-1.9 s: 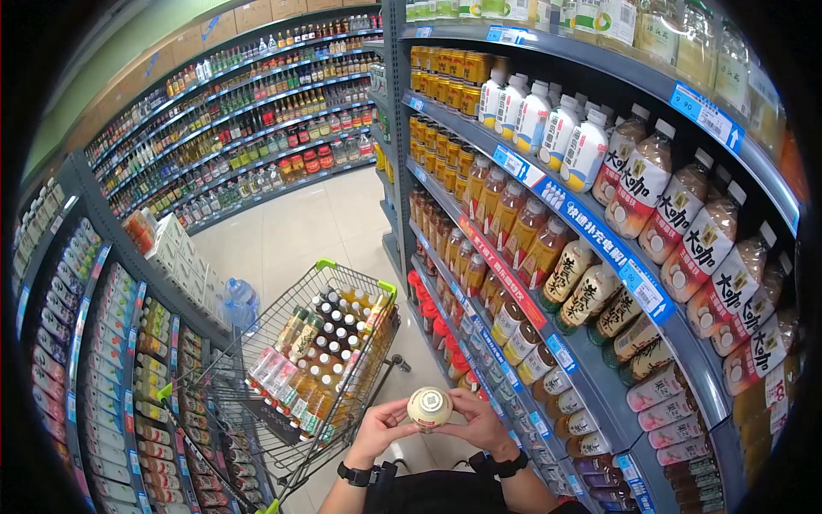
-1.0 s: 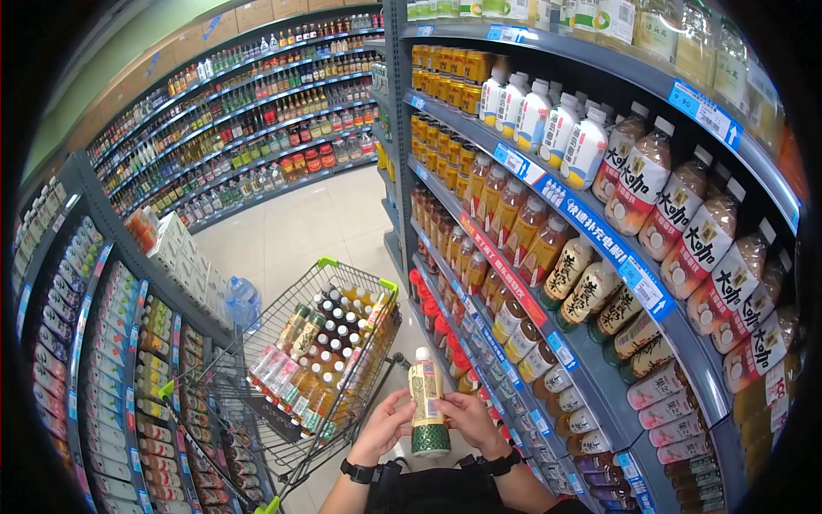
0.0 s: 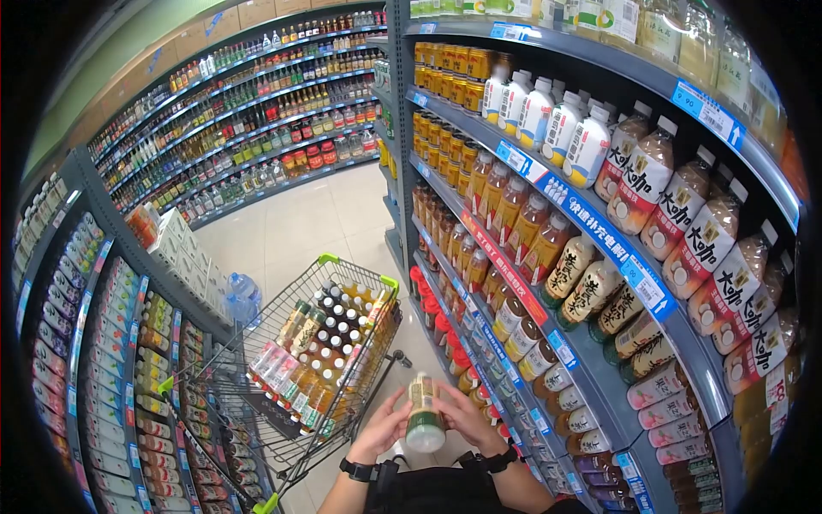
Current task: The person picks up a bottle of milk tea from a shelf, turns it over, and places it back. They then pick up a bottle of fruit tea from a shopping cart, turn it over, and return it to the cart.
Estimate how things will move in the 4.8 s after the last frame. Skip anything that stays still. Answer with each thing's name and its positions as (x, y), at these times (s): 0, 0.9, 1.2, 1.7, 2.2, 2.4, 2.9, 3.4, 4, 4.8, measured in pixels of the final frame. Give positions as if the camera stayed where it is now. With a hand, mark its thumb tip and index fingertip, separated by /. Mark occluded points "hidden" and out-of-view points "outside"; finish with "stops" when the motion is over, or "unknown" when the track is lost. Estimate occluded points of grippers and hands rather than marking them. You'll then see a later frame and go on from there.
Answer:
cream and green milk tea bottle: (424, 412) (432, 405) (431, 406) (422, 407) (417, 402) (429, 401) (451, 403) (561, 380) (614, 321) (607, 323)
left hand: (405, 401)/(411, 394) (417, 413)/(410, 392) (423, 413)/(427, 409) (415, 408)/(422, 405) (408, 408)/(416, 401) (410, 411)/(413, 393) (430, 411)/(437, 393) (539, 408)/(547, 367) (600, 348)/(598, 314) (596, 341)/(592, 318)
right hand: (438, 398)/(433, 391) (429, 417)/(425, 403) (433, 413)/(428, 399) (436, 411)/(429, 402) (436, 408)/(431, 402) (438, 411)/(430, 405) (459, 414)/(452, 407) (552, 400)/(561, 382) (610, 343)/(620, 325) (609, 339)/(611, 334)

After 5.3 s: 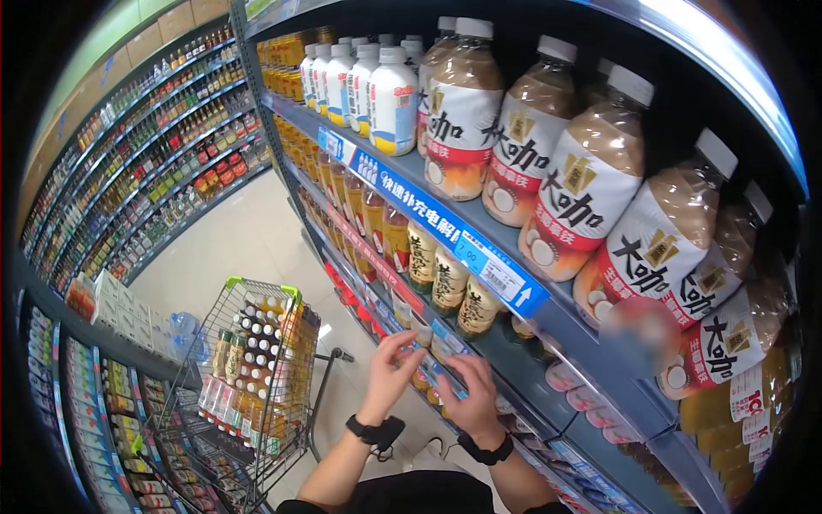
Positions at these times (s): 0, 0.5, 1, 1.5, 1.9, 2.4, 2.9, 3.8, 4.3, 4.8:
cream and green milk tea bottle: (234, 359) (234, 359) (234, 359) (234, 359) (234, 359) (235, 358) (221, 350) (207, 395) (256, 418) (366, 424)
left hand: (424, 355)/(416, 332) (268, 419)/(262, 411) (202, 430)/(196, 422) (184, 406)/(187, 403) (208, 372)/(215, 378) (220, 368)/(228, 377) (206, 361)/(212, 363) (185, 416)/(190, 413) (224, 426)/(239, 419) (320, 423)/(340, 420)
right hand: (445, 375)/(455, 356) (326, 381)/(325, 366) (218, 419)/(213, 408) (197, 377)/(195, 369) (222, 336)/(225, 333) (231, 339)/(239, 334) (218, 326)/(228, 324) (215, 373)/(218, 361) (277, 393)/(277, 382) (418, 398)/(405, 405)

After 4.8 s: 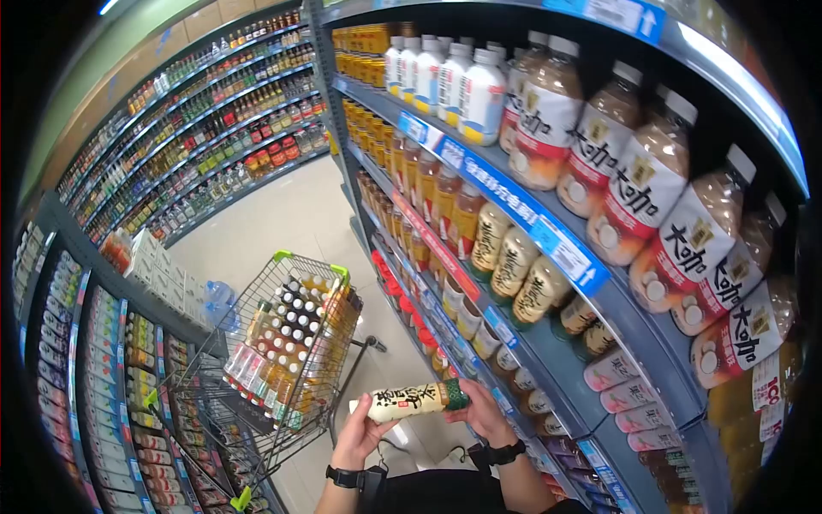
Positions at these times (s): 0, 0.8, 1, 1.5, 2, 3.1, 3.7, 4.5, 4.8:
cream and green milk tea bottle: (408, 401) (422, 395) (411, 398) (385, 398) (381, 404) (390, 393) (406, 406) (405, 418) (402, 419)
left hand: (363, 394)/(383, 394) (370, 378)/(395, 377) (360, 379)/(381, 377) (337, 382)/(366, 382) (340, 396)/(360, 385) (376, 399)/(384, 385) (396, 414)/(396, 390) (394, 435)/(393, 400) (392, 434)/(391, 399)
right hand: (465, 380)/(449, 386) (482, 402)/(482, 370) (471, 389)/(455, 386) (446, 399)/(436, 383) (436, 398)/(426, 394) (439, 413)/(433, 396) (412, 415)/(410, 397) (411, 435)/(408, 400) (409, 435)/(404, 401)

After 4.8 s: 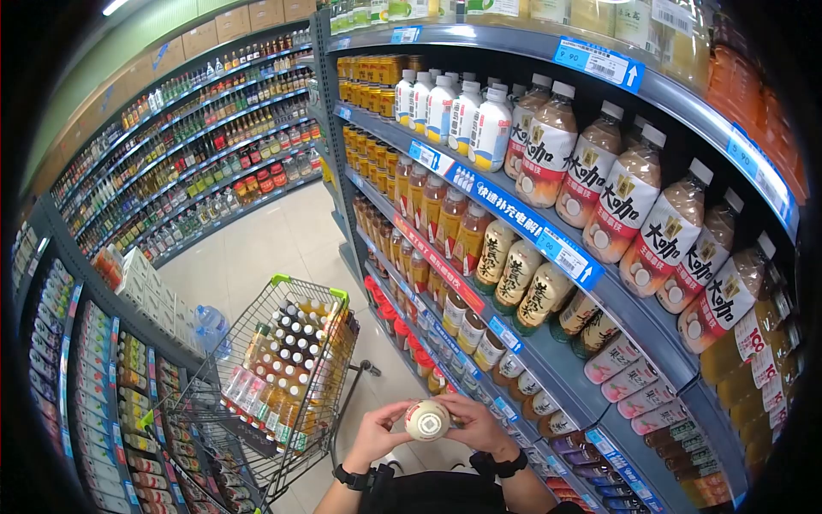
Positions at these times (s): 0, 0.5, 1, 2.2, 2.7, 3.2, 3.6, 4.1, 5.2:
cream and green milk tea bottle: (428, 420) (422, 406) (427, 423) (422, 402) (402, 403) (432, 400) (484, 391) (562, 357) (561, 325)
left hand: (419, 435)/(415, 403) (416, 428)/(410, 393) (406, 406)/(411, 399) (408, 416)/(411, 397) (398, 410)/(410, 400) (425, 414)/(426, 389) (472, 406)/(481, 390) (546, 373)/(549, 345) (550, 344)/(547, 323)
right hand: (438, 433)/(431, 401) (433, 428)/(432, 389) (436, 401)/(424, 398) (434, 416)/(434, 392) (428, 418)/(420, 402) (448, 421)/(444, 398) (490, 418)/(498, 391) (559, 379)/(577, 353) (564, 340)/(576, 327)

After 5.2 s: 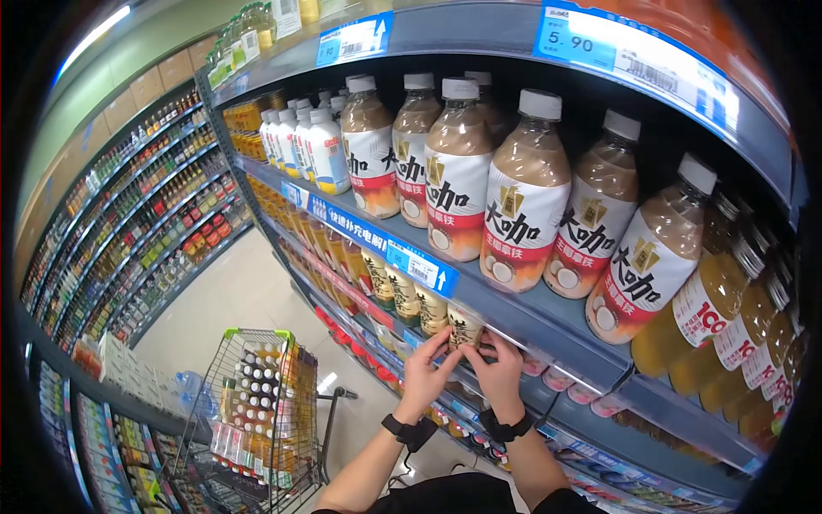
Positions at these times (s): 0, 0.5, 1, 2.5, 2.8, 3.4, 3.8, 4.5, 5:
cream and green milk tea bottle: (227, 401) (227, 401) (227, 401) (227, 401) (227, 401) (224, 396) (210, 399) (209, 450) (230, 465)
left hand: (456, 351)/(448, 329) (451, 353)/(441, 336) (315, 463)/(311, 459) (214, 428)/(222, 428) (218, 421)/(228, 419) (215, 411)/(224, 409) (197, 414)/(207, 411) (192, 464)/(199, 456) (212, 478)/(217, 468)
right hand: (464, 346)/(479, 328) (461, 352)/(476, 333) (387, 402)/(389, 394) (211, 391)/(211, 388) (220, 376)/(228, 374) (221, 378)/(227, 378) (213, 381)/(212, 375) (217, 422)/(217, 419) (236, 432)/(240, 439)

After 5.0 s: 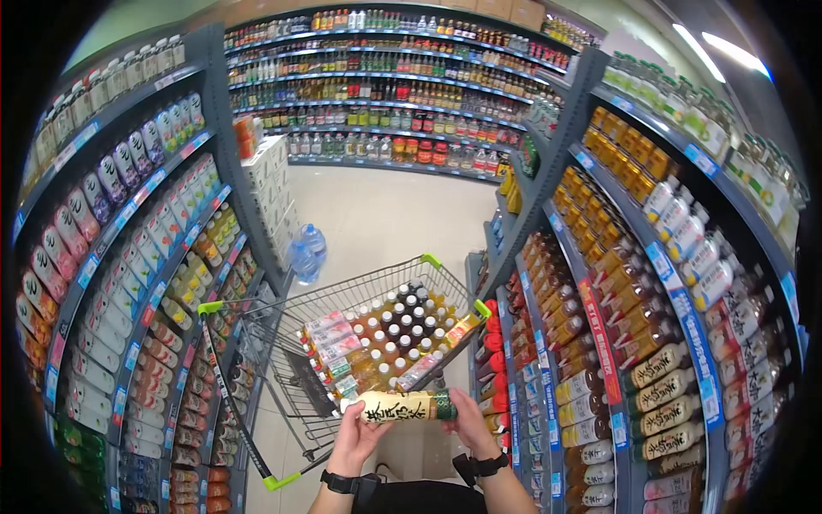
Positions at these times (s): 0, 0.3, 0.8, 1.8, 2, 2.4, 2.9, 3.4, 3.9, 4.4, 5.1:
cream and green milk tea bottle: (399, 407) (479, 425) (551, 450) (541, 458) (546, 459) (548, 462) (553, 450) (549, 444) (549, 446) (538, 443) (545, 444)
left hand: (361, 403)/(374, 396) (448, 424)/(462, 416) (557, 462)/(557, 452) (538, 471)/(537, 456) (537, 477)/(544, 451) (536, 481)/(547, 453) (542, 470)/(548, 445) (543, 453)/(544, 443) (539, 454)/(540, 439) (528, 451)/(530, 442) (528, 447)/(532, 441)
right hand: (454, 391)/(443, 396) (531, 424)/(512, 426) (567, 479)/(558, 472) (547, 475)/(542, 462) (548, 479)/(549, 459) (547, 482)/(560, 458) (557, 475)/(564, 451) (566, 462)/(561, 448) (560, 459)/(554, 445) stops

